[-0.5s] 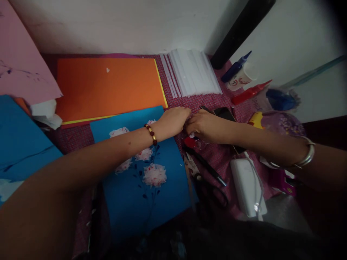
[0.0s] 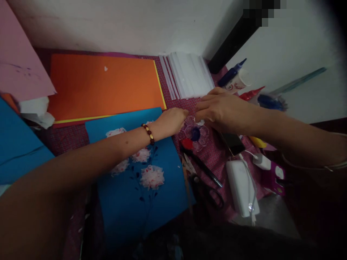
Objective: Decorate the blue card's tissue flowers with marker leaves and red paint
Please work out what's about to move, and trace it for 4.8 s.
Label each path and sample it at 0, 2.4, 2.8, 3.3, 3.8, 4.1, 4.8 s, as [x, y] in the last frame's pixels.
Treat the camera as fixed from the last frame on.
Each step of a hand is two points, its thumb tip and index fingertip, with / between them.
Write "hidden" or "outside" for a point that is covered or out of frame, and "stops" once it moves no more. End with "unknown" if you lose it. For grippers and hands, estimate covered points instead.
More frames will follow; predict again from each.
crumpled white tissue wad: [200, 123] hidden [234, 140] outside outside [219, 258] [229, 191]
clear flower-shaped paint palette: [194, 134] [197, 127] [198, 130] stops
left hand: [182, 120]/[183, 121] [183, 116]/[180, 118] [206, 138]/[204, 149] outside outside/[196, 236] outside/[207, 246] [209, 210]/[230, 197]

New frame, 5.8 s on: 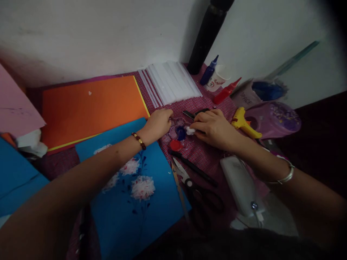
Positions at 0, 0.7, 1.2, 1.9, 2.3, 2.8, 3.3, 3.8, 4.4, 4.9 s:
crumpled white tissue wad: [190, 131] [191, 134] [190, 139] [189, 122] [181, 125] [181, 126] [183, 119] [187, 128] [185, 130] [180, 125]
right hand: [196, 131]/[192, 131] [194, 133]/[196, 135] [192, 139]/[192, 139] [194, 124]/[191, 125] [184, 125]/[184, 126] [182, 126]/[185, 128] [182, 121]/[185, 123] [188, 127]/[187, 129] [186, 129]/[186, 132] [180, 125]/[181, 127]

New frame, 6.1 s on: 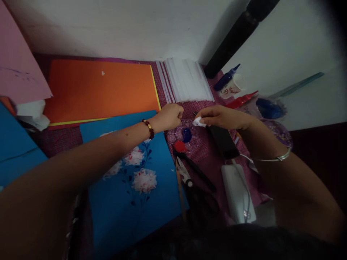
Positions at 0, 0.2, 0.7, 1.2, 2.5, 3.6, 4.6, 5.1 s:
crumpled white tissue wad: [199, 121] [197, 127] [196, 131] [197, 137] hidden [204, 131] [214, 131] [209, 132]
clear flower-shaped paint palette: [184, 136] [186, 135] [187, 134] [188, 132] [188, 129] [189, 127] [199, 126] [208, 126]
left hand: [175, 119]/[179, 121] [175, 119]/[179, 120] [176, 119]/[179, 120] [176, 119]/[179, 120] [177, 116]/[179, 115] [173, 116]/[176, 117] [211, 131]/[203, 133] [195, 125]/[194, 125]
right hand: [198, 123]/[196, 126] [199, 126]/[197, 128] [198, 129]/[194, 131] [199, 136]/[198, 138] [197, 142]/[196, 144] [203, 132]/[207, 135] [217, 138]/[208, 126] [212, 141]/[206, 125]

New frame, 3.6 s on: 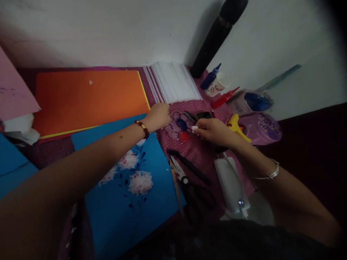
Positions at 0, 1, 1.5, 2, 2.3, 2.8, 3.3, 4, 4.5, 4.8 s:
crumpled white tissue wad: [195, 129] [200, 128] [196, 129] [194, 131] [193, 131] [194, 131] [189, 135] [187, 127] [191, 127] [197, 124]
clear flower-shaped paint palette: [181, 126] [187, 125] [193, 124] stops
left hand: [165, 118]/[167, 118] [198, 129]/[191, 131] [183, 124]/[181, 125] [188, 130]/[184, 135] [189, 133]/[185, 136] [188, 130]/[187, 133] [181, 132]/[181, 134] [181, 128]/[180, 127] [185, 126]/[182, 124] [187, 125]/[186, 125]
right hand: [194, 130]/[197, 133] [203, 135]/[195, 124] [200, 137]/[194, 123] [197, 140]/[190, 123] [196, 141]/[188, 122] [194, 141]/[187, 122] [196, 136]/[188, 116] [192, 131]/[193, 133] [193, 125]/[195, 129] [197, 124]/[195, 129]

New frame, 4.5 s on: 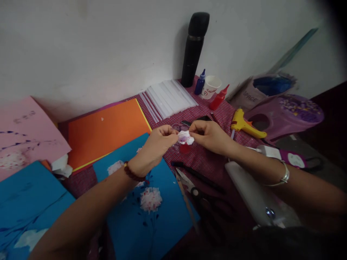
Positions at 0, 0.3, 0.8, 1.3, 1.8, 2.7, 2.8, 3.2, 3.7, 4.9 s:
crumpled white tissue wad: [185, 138] [189, 134] [196, 137] [193, 137] [193, 145] [199, 151] [197, 154] [203, 158] [198, 198] hidden
left hand: [178, 138]/[175, 137] [181, 137]/[179, 137] [183, 133]/[183, 136] [170, 134]/[168, 134] [168, 136]/[170, 131] [167, 135]/[169, 129] [167, 134]/[168, 127] [166, 130]/[165, 126] [171, 152]/[172, 158] unknown
right hand: [187, 136]/[191, 138] [188, 134]/[190, 138] [189, 135]/[194, 138] [197, 139]/[197, 140] [196, 143]/[197, 145] [202, 149]/[204, 151] [201, 153]/[201, 154] [205, 154]/[201, 155] [201, 192]/[206, 188] outside

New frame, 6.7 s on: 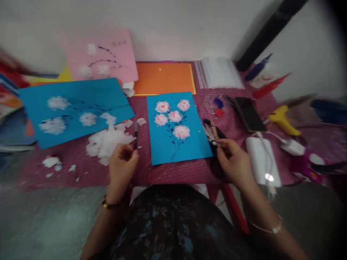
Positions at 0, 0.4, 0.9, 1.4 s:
thick black marker: [220, 133] [220, 133] [225, 134] [289, 132]
black marker cap: [207, 121] [207, 121] [207, 121] [214, 82]
slim black pen: [136, 140] [155, 141] [142, 131] hidden
wooden pencil: [216, 137] [202, 146] stops
left hand: [136, 152]/[131, 152] [155, 155]/[148, 150] [196, 121]/[198, 118] [212, 91]/[213, 88]
right hand: [217, 148]/[214, 142] [219, 144]/[214, 141] [227, 138]/[226, 136] [286, 126]/[285, 120]

